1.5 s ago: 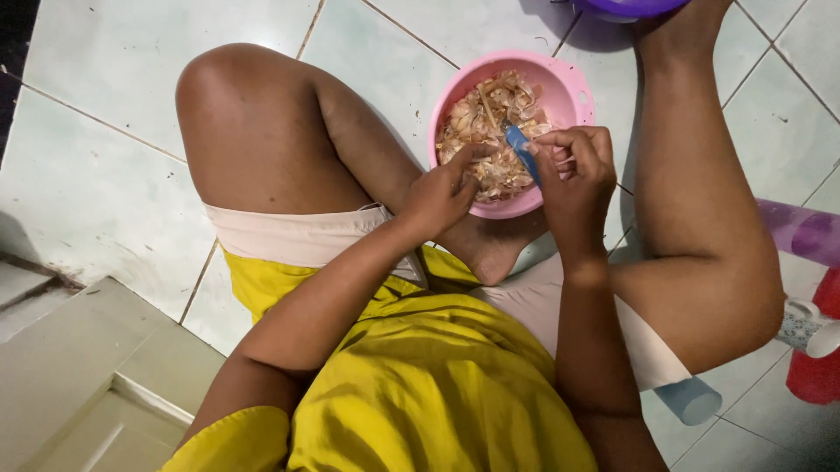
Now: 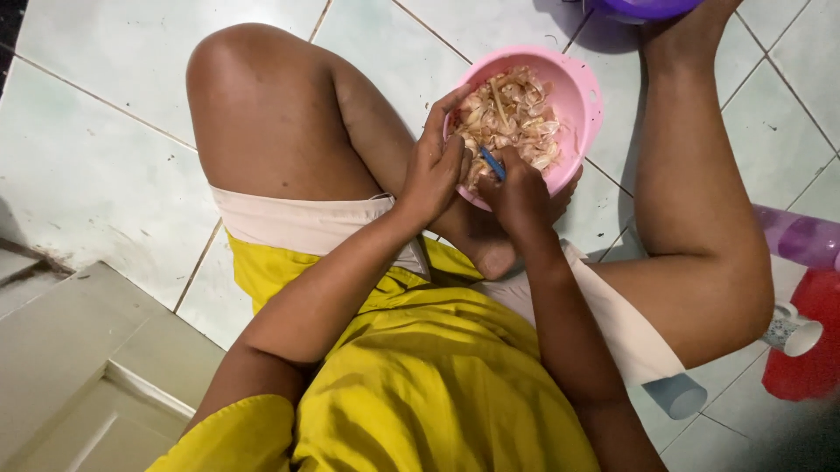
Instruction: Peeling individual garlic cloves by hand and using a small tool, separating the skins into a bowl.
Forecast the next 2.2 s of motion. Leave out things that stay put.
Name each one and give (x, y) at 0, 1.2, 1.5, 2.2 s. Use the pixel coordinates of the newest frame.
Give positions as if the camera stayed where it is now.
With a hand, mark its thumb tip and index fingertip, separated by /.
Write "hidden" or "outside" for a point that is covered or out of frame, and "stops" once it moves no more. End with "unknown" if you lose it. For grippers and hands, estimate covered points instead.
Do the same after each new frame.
small blue-handled knife: (491, 161) (556, 175) (561, 181) (536, 203)
garlic bulb: hidden (507, 175) (510, 176) (505, 200)
left hand: (460, 141)/(468, 91) (504, 186)/(526, 152) (500, 188)/(513, 163) (490, 206)/(498, 183)
right hand: (484, 183)/(495, 163) (526, 183)/(517, 166) (510, 193)/(520, 165) (506, 222)/(511, 184)

